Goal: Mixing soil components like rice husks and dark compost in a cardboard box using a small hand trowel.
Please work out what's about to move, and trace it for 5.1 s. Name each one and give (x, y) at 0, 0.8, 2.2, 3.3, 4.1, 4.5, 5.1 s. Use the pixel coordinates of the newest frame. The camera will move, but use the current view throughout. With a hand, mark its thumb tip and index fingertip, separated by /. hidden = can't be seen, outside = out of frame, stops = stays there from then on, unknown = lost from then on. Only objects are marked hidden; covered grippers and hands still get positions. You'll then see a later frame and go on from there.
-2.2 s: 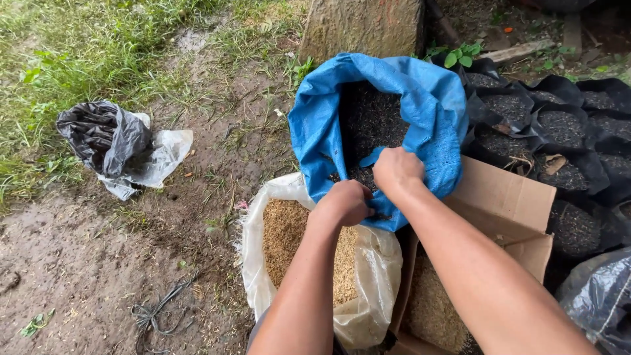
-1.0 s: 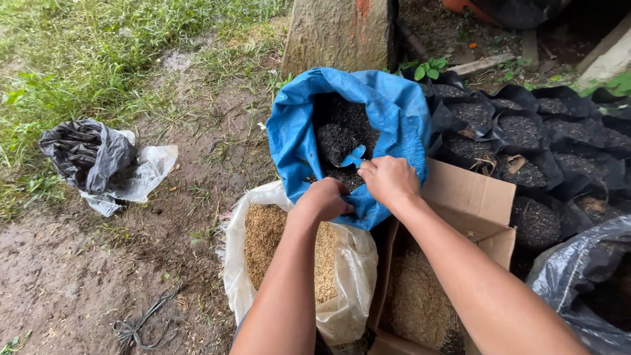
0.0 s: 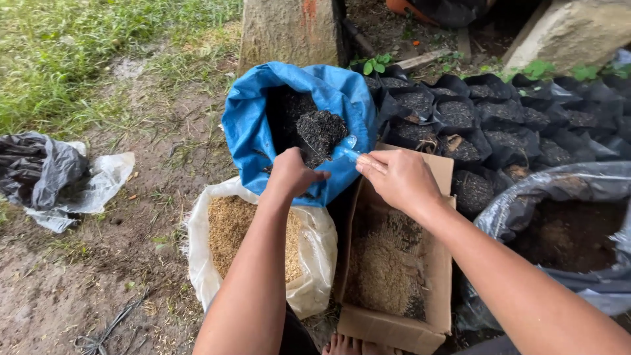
small blue hand trowel: (345, 146) (446, 232) (431, 257) (432, 233) (363, 168) (320, 162) (302, 158)
left hand: (330, 178)/(307, 163) (401, 244)/(393, 182) (395, 257)/(397, 248) (390, 228)/(393, 228) (308, 159)/(305, 157) (278, 162)/(256, 167) (274, 162)/(271, 167)
right hand: (360, 163)/(361, 161) (477, 263)/(474, 242) (462, 253)/(467, 261) (460, 251)/(467, 257) (391, 189)/(397, 194) (341, 157)/(348, 162) (313, 157)/(327, 156)

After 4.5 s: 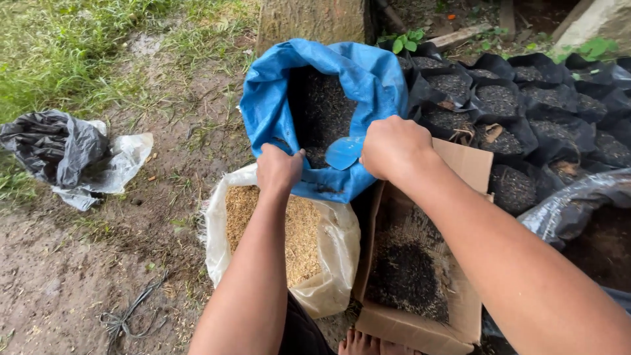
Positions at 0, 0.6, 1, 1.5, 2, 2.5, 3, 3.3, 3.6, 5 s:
small blue hand trowel: (348, 153) (326, 146) (319, 145) (321, 135) (323, 132) (336, 136) (348, 148) (384, 169) (442, 207) (468, 280)
left hand: (300, 150)/(277, 155) (296, 150)/(292, 154) (300, 153)/(297, 159) (300, 148)/(300, 156) (302, 149)/(300, 155) (293, 143)/(289, 146) (297, 127)/(294, 134) (335, 112)/(311, 121) (412, 143)/(375, 126) (450, 277)/(442, 257)
right hand: (372, 149)/(379, 154) (338, 146)/(353, 145) (329, 144)/(336, 155) (327, 146)/(330, 150) (334, 141)/(338, 150) (346, 148)/(356, 159) (364, 161)/(373, 174) (405, 192)/(406, 193) (472, 235)/(465, 221) (492, 294)/(497, 289)

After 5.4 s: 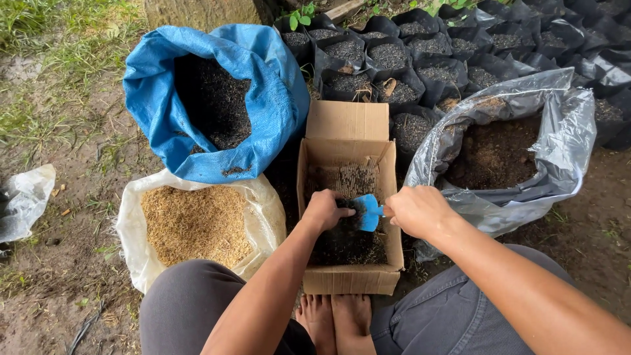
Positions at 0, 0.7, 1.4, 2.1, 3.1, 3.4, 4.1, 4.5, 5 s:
small blue hand trowel: (371, 212) (372, 205) (374, 211) (357, 213) (349, 215) (346, 175) (333, 205) (325, 224) (317, 230)
left hand: (350, 212)/(342, 202) (346, 204)/(337, 198) (334, 202)/(338, 205) (332, 188)/(331, 189) (328, 188)/(323, 185) (328, 187)/(324, 182) (323, 185)/(324, 183) (324, 188)/(324, 188) (309, 206)/(312, 215)
right hand: (392, 221)/(398, 214) (402, 199)/(403, 200) (401, 206)/(407, 213) (375, 226)/(378, 235) (361, 208)/(368, 212) (364, 186)/(367, 180) (345, 195)/(350, 197) (344, 210)/(343, 219) (338, 227)/(340, 235)

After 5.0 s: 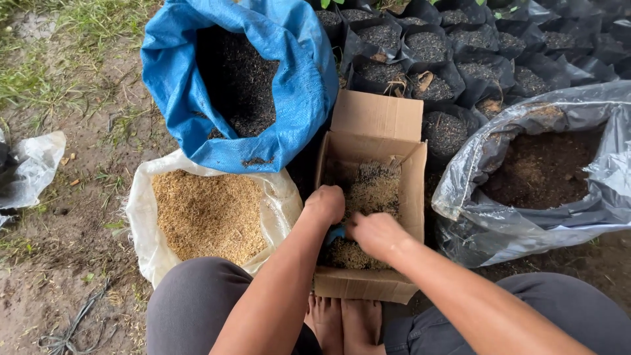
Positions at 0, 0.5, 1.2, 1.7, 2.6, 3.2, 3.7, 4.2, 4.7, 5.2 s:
small blue hand trowel: (337, 233) (372, 214) (374, 204) (380, 221) (392, 252) (402, 262) (372, 206) (362, 251) (369, 217) (350, 241)
left hand: (328, 203)/(330, 213) (325, 200)/(323, 200) (320, 208)/(320, 219) (324, 212)/(325, 219) (322, 215)/(324, 223) (325, 213)/(326, 222) stops
right hand: (360, 232)/(361, 240) (401, 219)/(395, 214) (395, 206)/(401, 204) (388, 233)/(395, 241) (391, 233)/(395, 243) (401, 237)/(403, 241) (389, 201)/(396, 218) (378, 236)/(397, 248) (385, 211)/(402, 225) (364, 228)/(377, 239)

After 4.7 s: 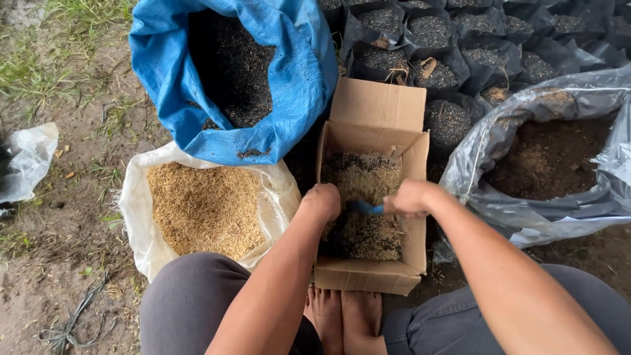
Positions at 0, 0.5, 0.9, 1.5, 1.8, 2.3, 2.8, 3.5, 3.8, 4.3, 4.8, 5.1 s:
small blue hand trowel: (371, 208) (352, 232) (373, 184) (357, 174) (381, 163) (369, 213) (355, 240) (387, 193) (375, 191) (363, 204) (363, 203) (374, 157)
right hand: (388, 203)/(405, 217) (366, 220)/(380, 231) (393, 182)/(415, 193) (381, 178)/(378, 179) (409, 162)/(407, 166) (392, 213)/(392, 213) (378, 231)/(377, 220) (395, 210)/(398, 217) (396, 197)/(400, 207) (388, 210)/(390, 214) (383, 203)/(385, 204) (394, 173)/(394, 170)

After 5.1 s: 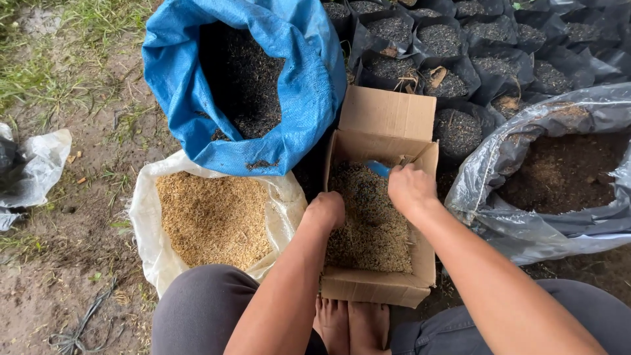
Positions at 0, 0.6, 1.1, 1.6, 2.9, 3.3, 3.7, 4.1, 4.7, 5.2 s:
small blue hand trowel: (380, 170) (369, 221) (375, 232) (389, 258) (377, 208) (395, 242) (396, 190) (397, 195) (388, 187) (357, 159)
left hand: (331, 210)/(331, 223) (330, 211)/(331, 224) (328, 215)/(328, 229) (331, 215)/(331, 226) (331, 214)/(332, 225) (331, 221)/(330, 228) (328, 198)/(329, 202) (348, 178)/(335, 189) (353, 165)/(343, 177) (272, 144)/(266, 132)
right hand: (400, 186)/(400, 183) (396, 220)/(389, 214) (395, 233)/(397, 222) (408, 240)/(402, 230) (402, 198)/(402, 206) (415, 228)/(415, 217) (421, 186)/(424, 182) (420, 188)/(434, 185) (411, 185)/(447, 181) (408, 162)/(413, 172)

